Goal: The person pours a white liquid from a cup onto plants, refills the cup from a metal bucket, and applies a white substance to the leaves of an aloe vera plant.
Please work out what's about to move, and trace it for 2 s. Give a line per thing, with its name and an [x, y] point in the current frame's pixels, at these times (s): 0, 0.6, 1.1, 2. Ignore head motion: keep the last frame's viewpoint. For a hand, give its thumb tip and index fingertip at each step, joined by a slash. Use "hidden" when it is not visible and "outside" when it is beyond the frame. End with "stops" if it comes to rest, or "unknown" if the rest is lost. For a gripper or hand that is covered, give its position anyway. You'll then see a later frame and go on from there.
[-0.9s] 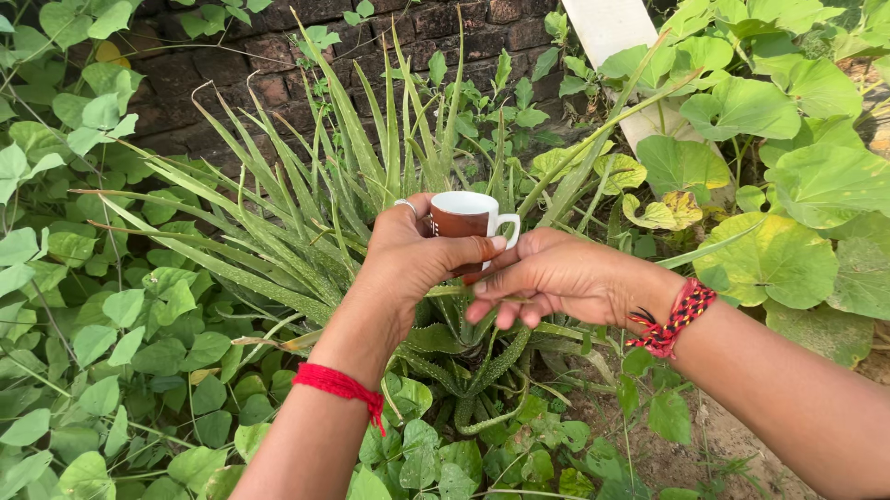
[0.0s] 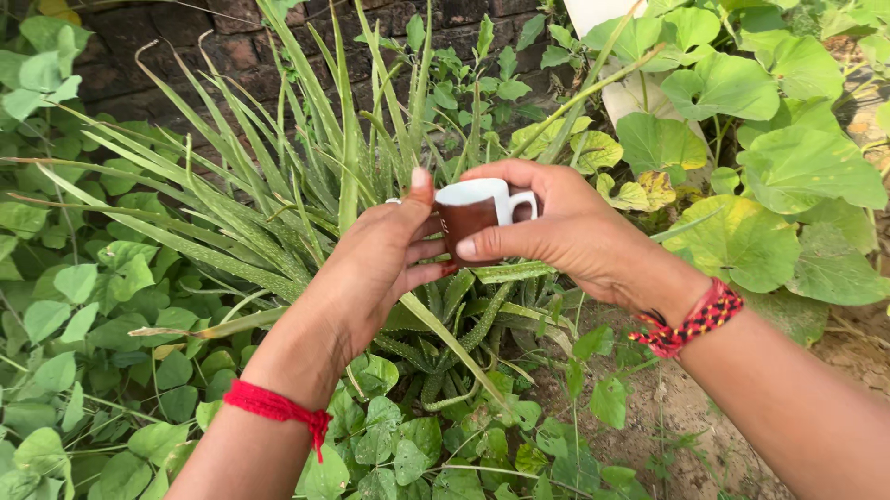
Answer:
brown and white cup: [473, 217] [436, 235] [435, 249] [438, 254]
curved aloe vera leaf with a dry tip: [261, 319] [315, 321] [361, 266] [370, 255]
left hand: [423, 180]/[452, 207] [396, 350]/[366, 337] [383, 303]/[390, 283] [393, 261]/[413, 254]
right hand: [463, 251]/[452, 194] [430, 274]/[422, 215] [427, 282]/[421, 229] [429, 284]/[424, 232]

